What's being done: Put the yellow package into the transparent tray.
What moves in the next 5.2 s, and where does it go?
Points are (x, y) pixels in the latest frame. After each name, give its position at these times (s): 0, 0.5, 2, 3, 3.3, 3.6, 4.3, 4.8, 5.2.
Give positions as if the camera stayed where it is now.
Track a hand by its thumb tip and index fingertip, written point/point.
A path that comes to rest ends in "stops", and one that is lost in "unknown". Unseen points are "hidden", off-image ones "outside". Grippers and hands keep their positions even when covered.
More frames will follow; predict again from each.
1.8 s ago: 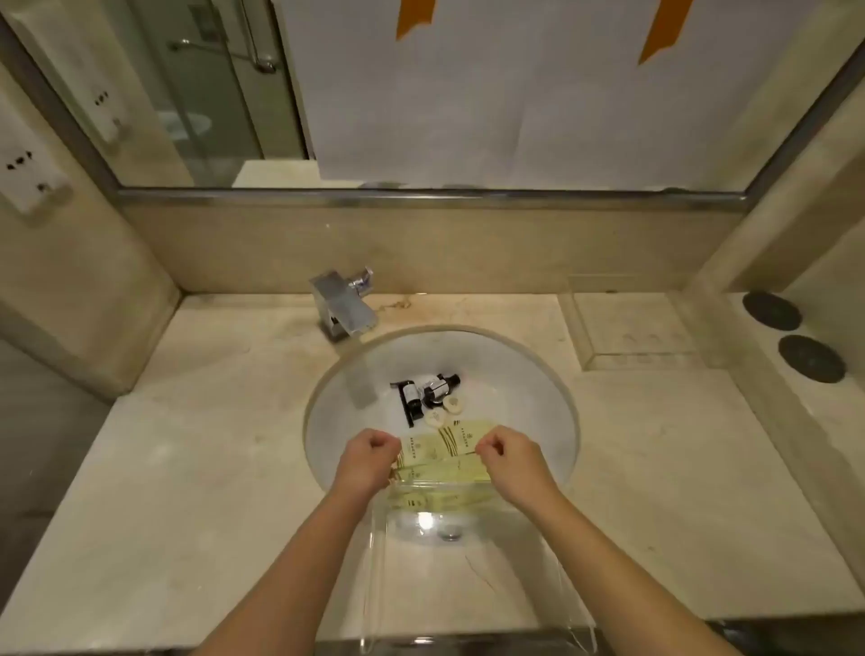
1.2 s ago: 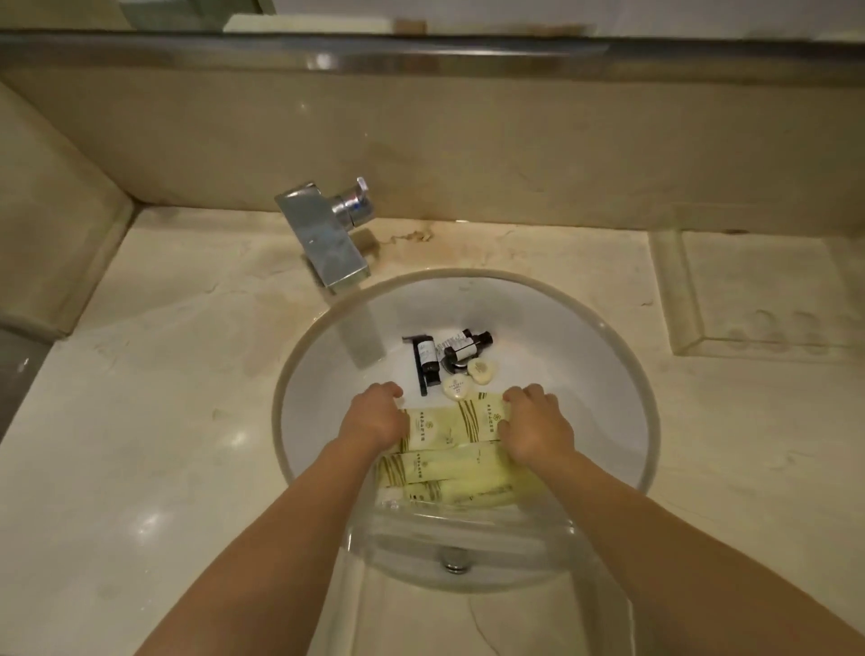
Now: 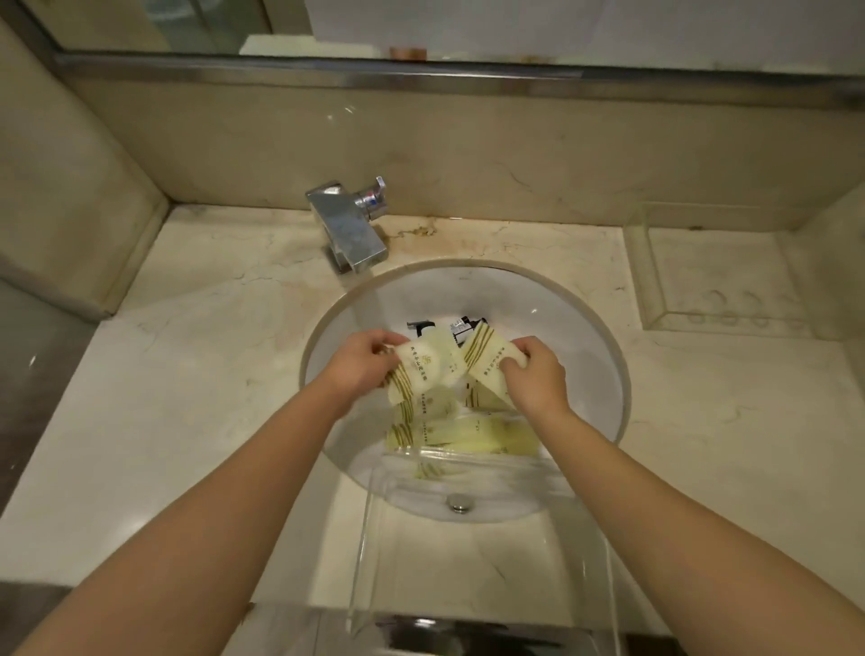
square yellow packet: (427, 364) (431, 503) (431, 591) stops
square yellow packet: (492, 358) (494, 455) (507, 591) (530, 603) stops
square yellow packet: (430, 403) (430, 403) (430, 403) (430, 403) (430, 403) (430, 403) (434, 400) (429, 369) (430, 371)
square yellow packet: (487, 396) (487, 396) (487, 396) (487, 396) (487, 396) (483, 391) (485, 391) (483, 357) (486, 365)
left hand: (395, 356)/(407, 346) (398, 476)/(410, 474) (427, 576)/(447, 541) (396, 386)/(399, 385) (409, 383)/(413, 381) (416, 393)/(410, 375) (416, 399)/(414, 387) (414, 374)/(414, 357) (405, 364)/(418, 355)
right hand: (511, 357)/(505, 347) (517, 456)/(507, 447) (525, 590)/(510, 548) (520, 411)/(519, 410) (507, 404)/(506, 395) (505, 398)/(497, 376) (508, 396)/(505, 375) (501, 372)/(505, 367) (488, 393)/(510, 378)

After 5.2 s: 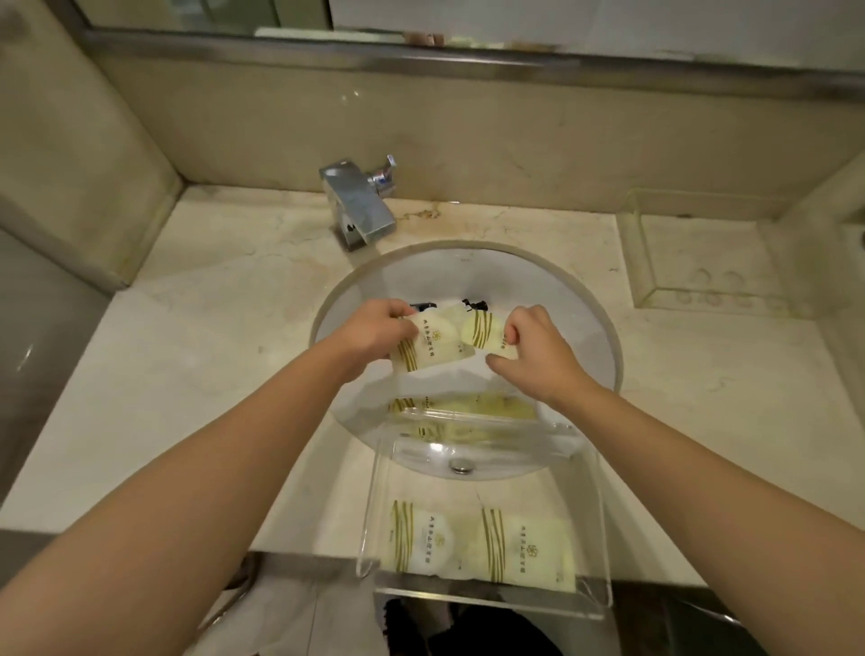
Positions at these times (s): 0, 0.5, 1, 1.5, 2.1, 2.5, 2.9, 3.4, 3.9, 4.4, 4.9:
square yellow packet: (435, 337) (431, 435) (433, 514) (435, 534) (430, 541) stops
square yellow packet: (488, 333) (514, 432) (522, 534) (518, 546) (519, 546) (523, 550) stops
left hand: (412, 330)/(424, 322) (414, 421)/(435, 405) (413, 486)/(440, 474) (423, 509)/(437, 489) (432, 521)/(438, 503) (433, 522)/(440, 499) (453, 484)/(456, 453) (393, 362)/(399, 360) (420, 391)/(418, 385) (416, 406)/(418, 399) (414, 401)/(416, 399)
right hand: (490, 359)/(511, 343) (531, 414)/(513, 411) (532, 519)/(523, 521) (513, 557)/(509, 505) (509, 561)/(511, 511) (508, 563)/(512, 512) (498, 505)/(510, 487) (529, 388)/(526, 390) (519, 405)/(510, 398) (524, 418)/(515, 404) (521, 427)/(517, 409)

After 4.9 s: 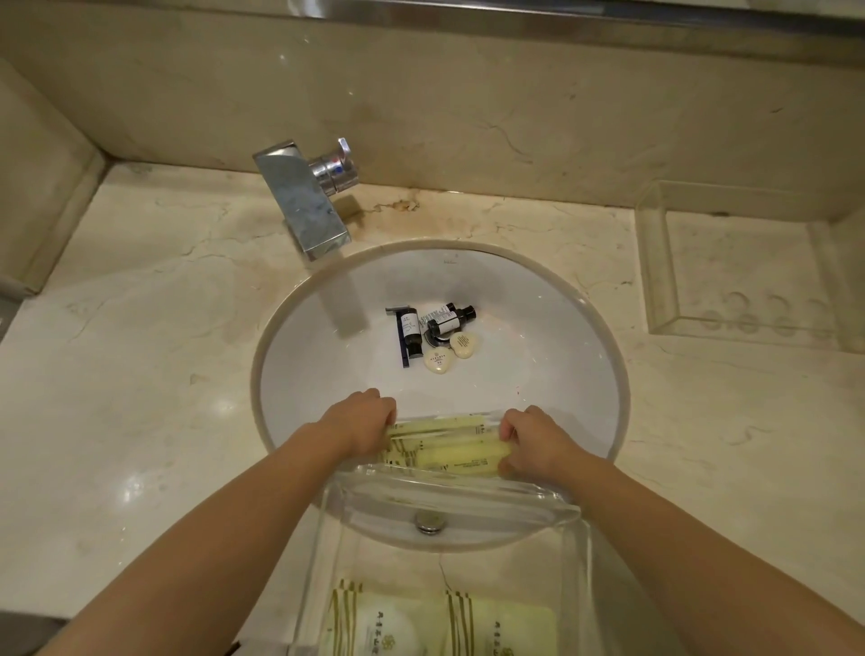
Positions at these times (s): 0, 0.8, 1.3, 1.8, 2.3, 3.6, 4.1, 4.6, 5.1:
long yellow packet: (435, 426) (422, 379) (406, 368) (402, 430) (430, 556) (415, 573) (415, 567) (426, 571) (426, 571)
long yellow packet: (453, 456) (446, 451) (477, 391) (514, 407) (517, 440) (438, 523) (429, 528) stops
left hand: (383, 431)/(386, 427) (382, 396)/(401, 396) (359, 405)/(372, 390) (346, 443)/(370, 444) (370, 545)/(399, 532) (355, 540)/(340, 501) (367, 541)/(341, 509) (366, 482)/(338, 481) (361, 418)/(346, 438)
right hand: (506, 465)/(502, 443) (510, 474)/(514, 463) (500, 439)/(531, 429) (557, 431)/(565, 423) (572, 504)/(571, 468) (490, 537)/(535, 536) (463, 536)/(499, 550) (526, 492)/(532, 505) (527, 430)/(530, 437)

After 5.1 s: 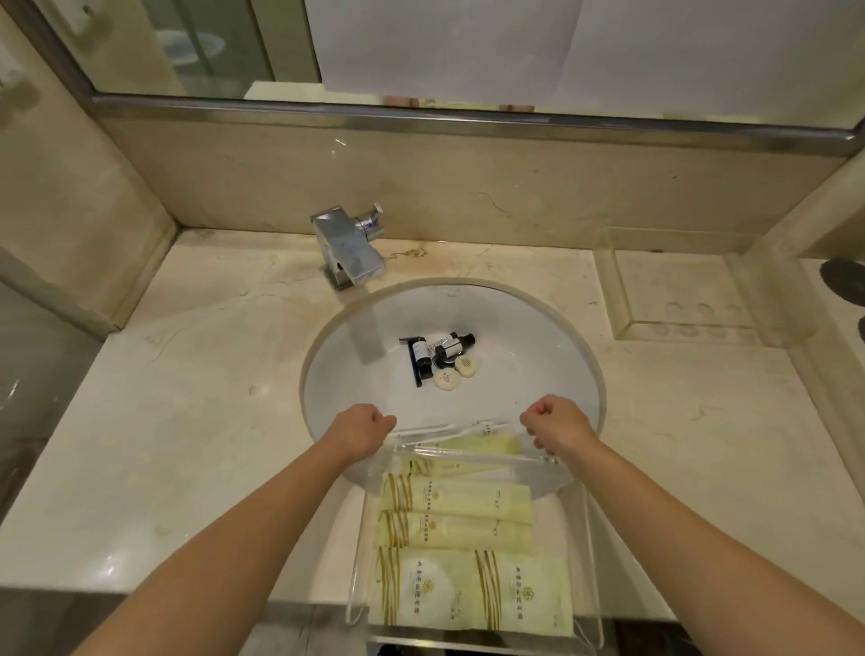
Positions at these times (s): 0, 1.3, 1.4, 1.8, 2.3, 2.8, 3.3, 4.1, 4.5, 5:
pair of long yellow packets: (462, 453) (459, 448) (459, 448) (459, 444) (460, 421) (459, 387) (456, 430) (463, 467) (469, 481) (464, 523)
left hand: (390, 416)/(379, 433) (425, 437)/(411, 447) (422, 438)/(412, 447) (428, 450)/(420, 443) (417, 426)/(421, 403) (406, 408)/(419, 393) (380, 440)/(396, 412) (380, 479)/(410, 460) (382, 498)/(412, 470) (388, 515)/(408, 477)
right hand: (525, 416)/(529, 421) (508, 443)/(510, 435) (507, 446)/(513, 432) (503, 453)/(512, 433) (508, 390)/(512, 420) (500, 385)/(498, 370) (511, 435)/(504, 392) (520, 484)/(521, 457) (532, 463)/(533, 485) (529, 492)/(535, 513)

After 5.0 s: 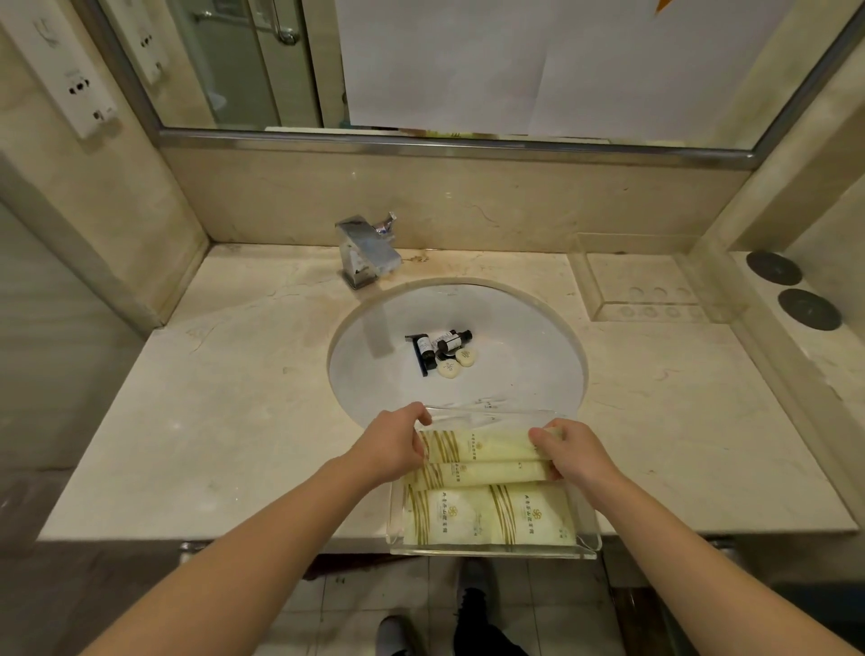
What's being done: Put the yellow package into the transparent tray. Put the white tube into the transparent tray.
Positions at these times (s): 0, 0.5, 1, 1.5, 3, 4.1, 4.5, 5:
white tube-shaped toothbrush packs: (473, 407) (473, 407) (473, 407) (473, 407) (473, 407) (473, 407) (473, 407) (455, 414)
left hand: (416, 456)/(429, 426) (429, 471)/(424, 432) (429, 469)/(414, 433) (442, 501)/(417, 447) (431, 519)/(419, 452) (412, 386)/(403, 393) (398, 384)/(399, 386) (399, 413)/(401, 410)
right hand: (531, 430)/(537, 446) (527, 437)/(530, 451) (513, 429)/(521, 450) (512, 444)/(533, 433) (471, 516)/(474, 511) (502, 395)/(504, 404) (522, 382)/(519, 382) (503, 405)/(491, 392)

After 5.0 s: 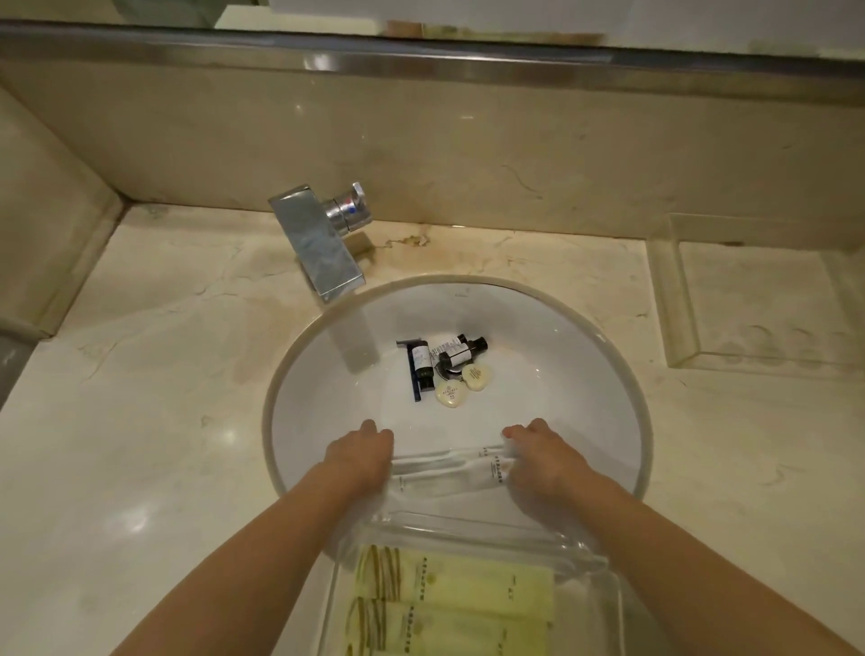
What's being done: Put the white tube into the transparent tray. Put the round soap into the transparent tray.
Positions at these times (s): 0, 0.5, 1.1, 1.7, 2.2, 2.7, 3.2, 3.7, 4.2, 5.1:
white tube-shaped toothbrush packs: (450, 469) (451, 455) (462, 453) (478, 576) (479, 578) (468, 581) (467, 579) (465, 574) (461, 571) (473, 586)
left hand: (374, 463)/(380, 454) (373, 448)/(383, 447) (369, 458)/(385, 427) (367, 564)/(385, 548) (368, 578)/(386, 541) (353, 594)/(390, 555) (380, 612)/(397, 550) (392, 589)/(399, 550) (391, 576)/(396, 543) (392, 437)/(391, 435)
right hand: (517, 467)/(503, 437) (515, 457)/(518, 441) (557, 438)/(552, 446) (597, 586)/(588, 585) (573, 602)/(596, 570) (551, 623)/(567, 587) (549, 622)/(561, 585) (544, 609)/(563, 602) (539, 595)/(560, 592) (504, 450)/(506, 443)

